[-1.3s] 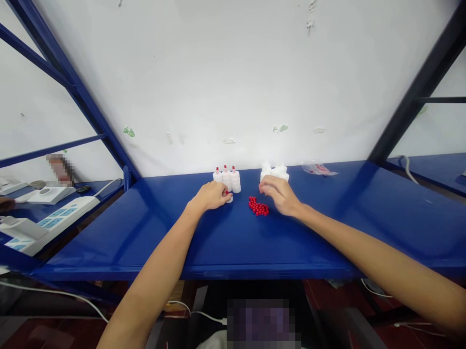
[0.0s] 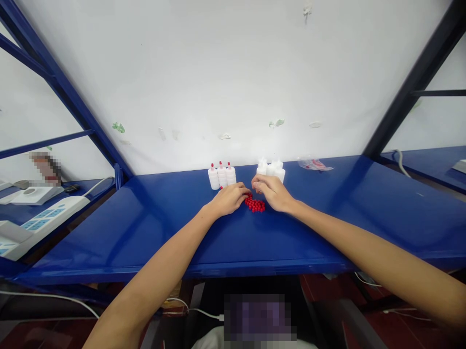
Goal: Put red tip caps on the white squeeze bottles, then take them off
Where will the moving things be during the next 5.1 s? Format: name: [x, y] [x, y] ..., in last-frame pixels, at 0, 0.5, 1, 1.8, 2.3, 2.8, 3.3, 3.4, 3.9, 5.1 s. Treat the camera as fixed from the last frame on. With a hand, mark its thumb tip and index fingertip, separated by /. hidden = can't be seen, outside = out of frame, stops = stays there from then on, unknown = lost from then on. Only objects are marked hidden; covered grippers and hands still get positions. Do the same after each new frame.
small red tip cap: [248, 195] [248, 186] hidden hidden [226, 175] [219, 182] [221, 183] [221, 183] [221, 183] hidden
white nozzle lid: hidden [254, 185] [254, 187] [254, 188] [225, 179] [222, 187] stops
white nozzle lid with red tip: hidden hidden hidden hidden hidden hidden hidden hidden [256, 189] [221, 182]
left hand: [245, 196]/[252, 194] [248, 188]/[252, 187] [253, 190]/[259, 190] [256, 193]/[261, 193] [226, 177]/[231, 177] [217, 185]/[223, 185] [249, 186]/[254, 175] [255, 190]/[261, 177] [254, 192]/[262, 185] [221, 176]/[225, 177]
right hand: [255, 183]/[255, 191] [254, 184]/[254, 190] [252, 189]/[256, 197] [255, 190]/[257, 195] [258, 181]/[261, 192] [257, 184]/[260, 192] [257, 184]/[255, 180] [255, 186]/[252, 180] [254, 189]/[250, 187] [256, 184]/[253, 176]

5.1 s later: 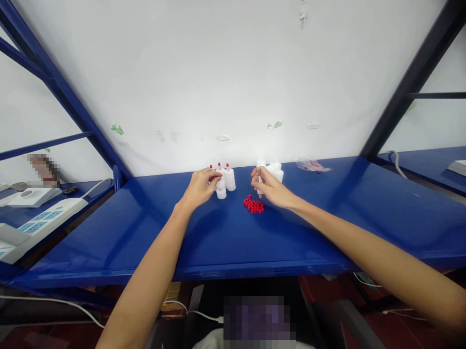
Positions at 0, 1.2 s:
left hand: [220, 178]/[224, 178] [257, 199]/[265, 190]
right hand: [255, 186]/[252, 178] [258, 196]/[242, 186]

